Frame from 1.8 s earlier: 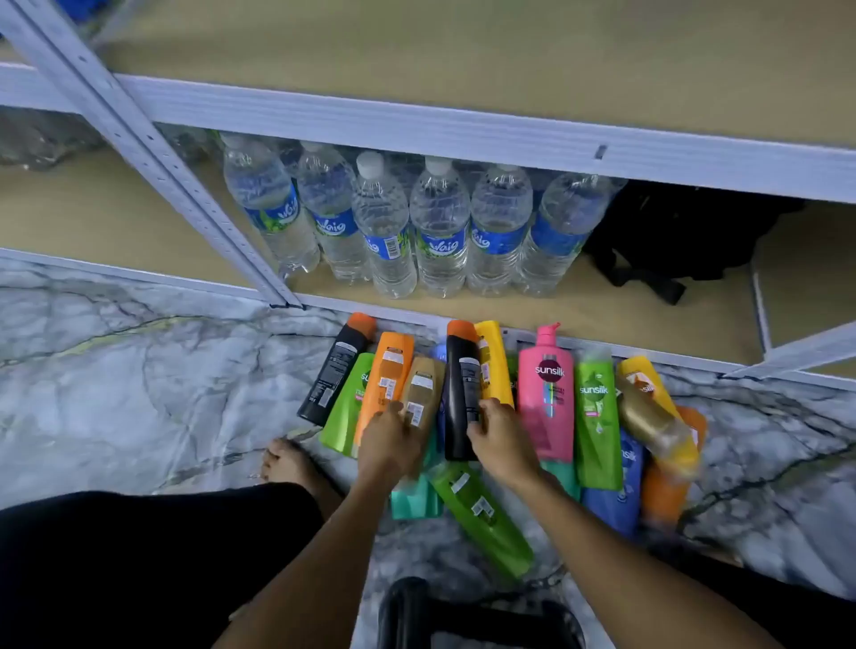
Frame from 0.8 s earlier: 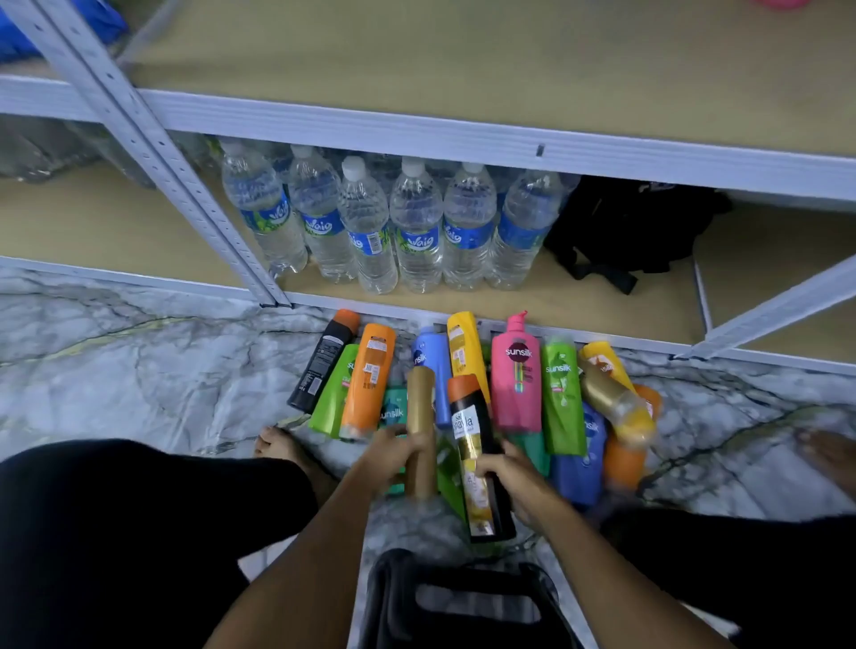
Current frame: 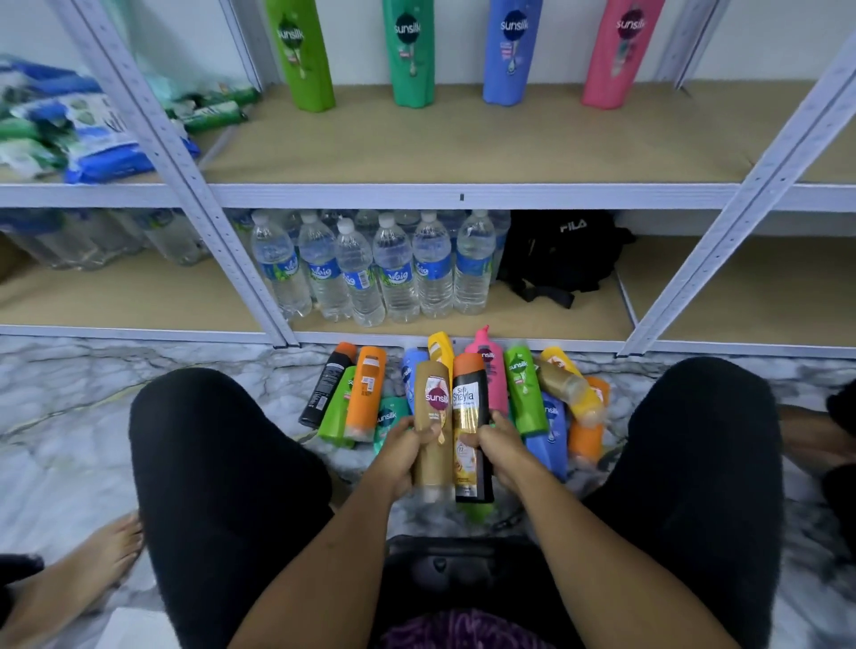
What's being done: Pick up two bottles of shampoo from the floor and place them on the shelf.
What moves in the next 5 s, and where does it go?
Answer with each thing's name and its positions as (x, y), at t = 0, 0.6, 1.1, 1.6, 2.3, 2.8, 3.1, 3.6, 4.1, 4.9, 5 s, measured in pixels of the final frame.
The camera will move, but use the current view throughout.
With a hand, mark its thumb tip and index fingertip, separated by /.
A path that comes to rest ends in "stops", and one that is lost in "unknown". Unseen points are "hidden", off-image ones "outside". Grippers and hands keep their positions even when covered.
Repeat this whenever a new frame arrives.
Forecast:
gold Sunsilk bottle: (433, 430) (426, 408) (403, 331) outside outside outside outside outside outside hidden hidden
black bottle with orange cap: (471, 428) (466, 412) (443, 312) outside outside outside outside outside outside hidden hidden
left hand: (442, 431)/(438, 423) (442, 416)/(422, 406) (421, 326)/(393, 323) outside unknown
right hand: (462, 444)/(465, 416) (454, 420)/(465, 400) (429, 317)/(443, 296) outside unknown

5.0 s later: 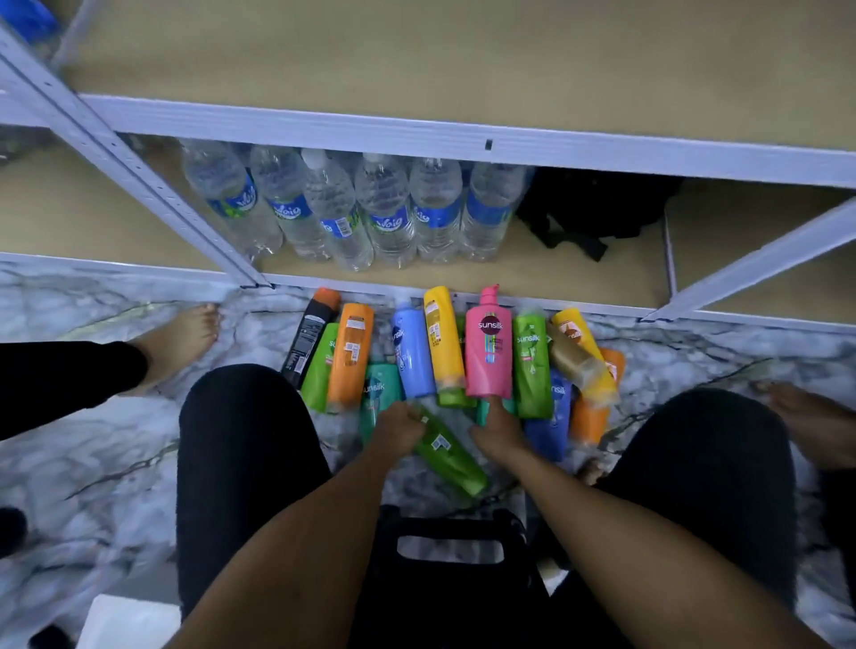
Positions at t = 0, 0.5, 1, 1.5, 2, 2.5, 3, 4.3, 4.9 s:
orange Sunsilk bottle: (350, 356) (350, 356) (350, 356) (351, 351) (355, 346) (410, 408) (435, 469) (420, 334) hidden
yellow Sunsilk bottle: (444, 341) (444, 341) (444, 341) (439, 335) (435, 340) (460, 405) (483, 470) (469, 324) hidden
left hand: (426, 427)/(428, 429) (406, 456)/(397, 440) (369, 409)/(371, 406) (346, 359)/(326, 345) (364, 370)/(340, 356) (425, 420)/(398, 396) (456, 493)/(435, 455) (439, 370)/(408, 323) unknown
right hand: (464, 424)/(479, 400) (469, 463)/(473, 432) (453, 414)/(458, 390) (437, 352)/(449, 336) (434, 357)/(437, 355) (449, 429)/(459, 391) (472, 497)/(487, 445) (447, 344)/(485, 285) unknown

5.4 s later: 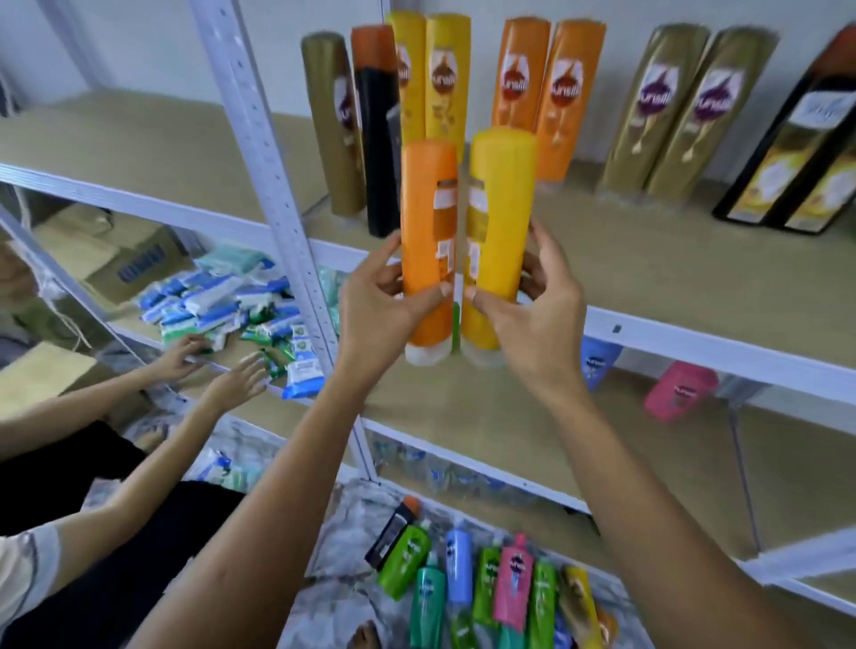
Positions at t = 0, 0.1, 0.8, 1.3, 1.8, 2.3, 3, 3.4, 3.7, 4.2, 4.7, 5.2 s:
orange Sunsilk bottle: (429, 249) (429, 196) (469, 160) (473, 164) (470, 161) hidden hidden hidden hidden hidden hidden hidden
yellow Sunsilk bottle: (496, 244) (512, 189) (527, 164) (527, 167) (524, 169) hidden hidden hidden hidden hidden hidden hidden
green Sunsilk bottle: (461, 632) (461, 632) (461, 632) (461, 632) (461, 632) (461, 632) (461, 632) (461, 632) (461, 632) (461, 632) outside outside
left hand: (448, 287)/(410, 234) (453, 237)/(416, 179) (485, 205)/(453, 149) (487, 235)/(457, 178) (459, 336)/(444, 287) (454, 550)/(452, 549) (443, 623)/(443, 628) outside outside outside outside (481, 643)/(465, 641)
right hand: (468, 292)/(524, 217) (478, 237)/(547, 161) (493, 208)/(561, 142) (490, 223)/(555, 153) (518, 371)/(517, 331) (506, 585)/(514, 576) (473, 645)/(478, 644) outside outside outside (567, 616)/(578, 598) (556, 623)/(581, 618)

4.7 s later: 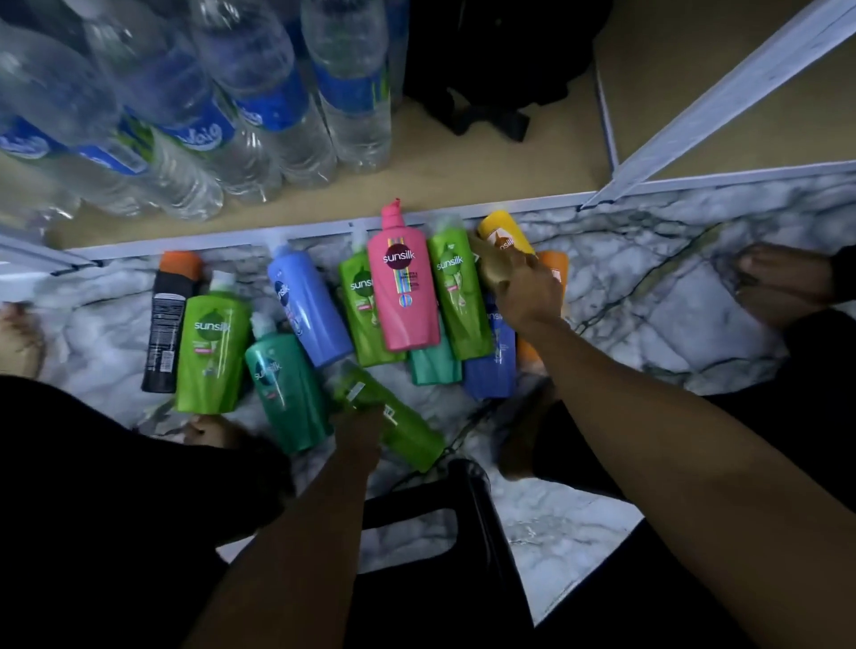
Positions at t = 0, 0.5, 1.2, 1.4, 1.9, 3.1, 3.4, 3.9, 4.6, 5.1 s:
green Sunsilk bottle: (389, 416) (386, 407) (373, 435) (366, 448) (339, 478) (325, 452) (323, 422) (65, 527) hidden hidden
gold Sunsilk bottle: (500, 272) (496, 276) (501, 381) (469, 396) (398, 447) (375, 442) (374, 402) (318, 470) hidden hidden
left hand: (385, 406)/(374, 408) (389, 391)/(368, 398) (372, 417)/(364, 403) (365, 431)/(363, 417) (354, 487)/(333, 440) (357, 469)/(299, 410) (355, 437)/(315, 387) (180, 553)/(86, 372) unknown
right hand: (503, 287)/(512, 252) (489, 306)/(522, 278) (493, 381)/(504, 370) (453, 417)/(465, 396) (400, 498)/(389, 428) (374, 467)/(373, 420) (360, 434)/(377, 379) (289, 611)/(365, 304) unknown

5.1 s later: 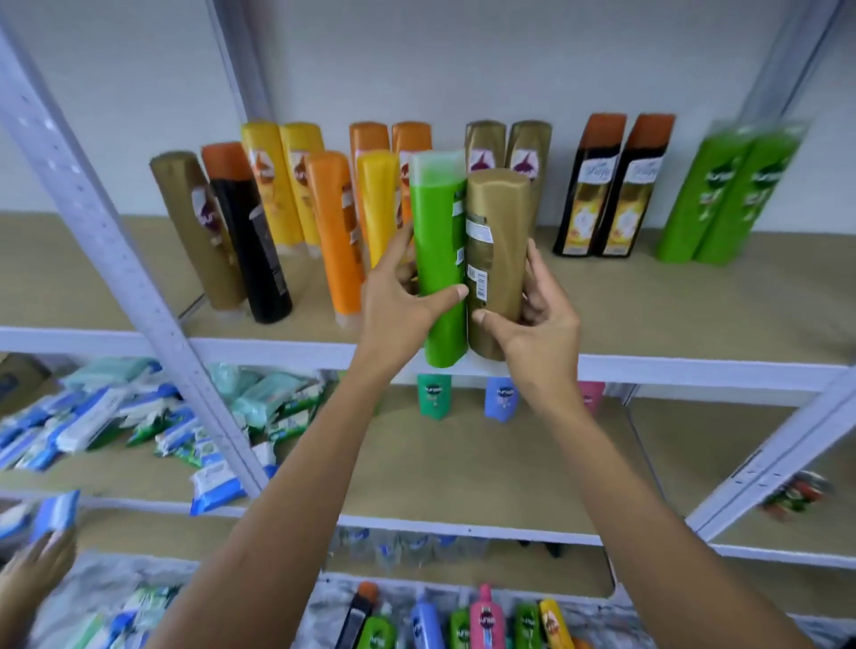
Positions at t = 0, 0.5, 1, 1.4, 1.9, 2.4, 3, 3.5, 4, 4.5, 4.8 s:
green Sunsilk bottle: (440, 258) (488, 241) (488, 241) (488, 239) (489, 234) hidden hidden hidden hidden hidden hidden
gold Sunsilk bottle: (496, 265) (539, 244) (542, 242) (539, 241) (539, 236) hidden hidden hidden hidden hidden hidden
green Sunsilk bottle: (527, 626) (527, 626) (527, 626) (527, 626) (527, 626) (527, 626) (527, 626) (527, 626) (527, 626) (527, 626) (527, 648)
yellow Sunsilk bottle: (556, 626) (556, 626) (556, 626) (556, 626) (556, 626) (556, 626) (556, 626) (556, 626) (556, 626) (562, 642) (560, 646)
left hand: (465, 291)/(429, 217) (512, 270)/(471, 207) (492, 312)/(478, 278) (495, 308)/(473, 278) (458, 403)/(456, 353) (429, 645)/(426, 634) outside outside outside outside (539, 647)/(529, 639)
right hand: (477, 320)/(527, 247) (516, 282)/(561, 231) (513, 312)/(546, 261) (512, 311)/(549, 262) (527, 396)/(534, 351) outside/(502, 623) outside outside outside outside outside

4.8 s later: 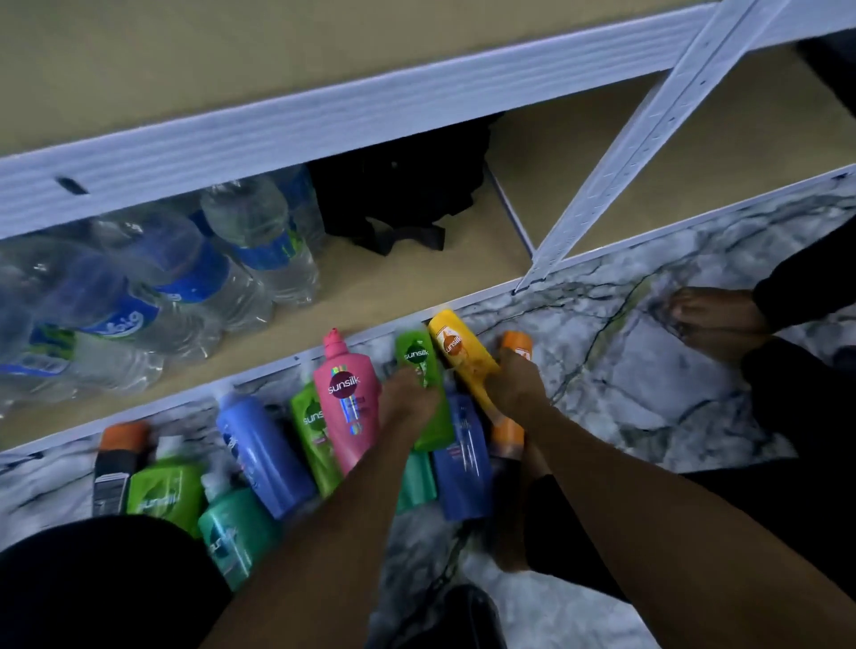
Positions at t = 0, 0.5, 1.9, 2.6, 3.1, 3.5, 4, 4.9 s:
green Sunsilk bottle: (424, 388) (440, 393) (297, 577) (289, 583) (304, 571) (314, 546) (252, 530) hidden
yellow Sunsilk bottle: (468, 361) (469, 365) (356, 503) (345, 507) (356, 511) (381, 493) (367, 468) hidden
left hand: (438, 382)/(421, 378) (459, 378)/(420, 373) outside/(243, 621) outside outside/(268, 621) (322, 602)/(286, 570) (224, 605)/(155, 528) unknown
right hand: (493, 376)/(498, 367) (459, 369)/(484, 365) (337, 639)/(325, 558) outside/(323, 562) outside/(336, 570) (337, 587)/(356, 525) (268, 570)/(319, 444) unknown

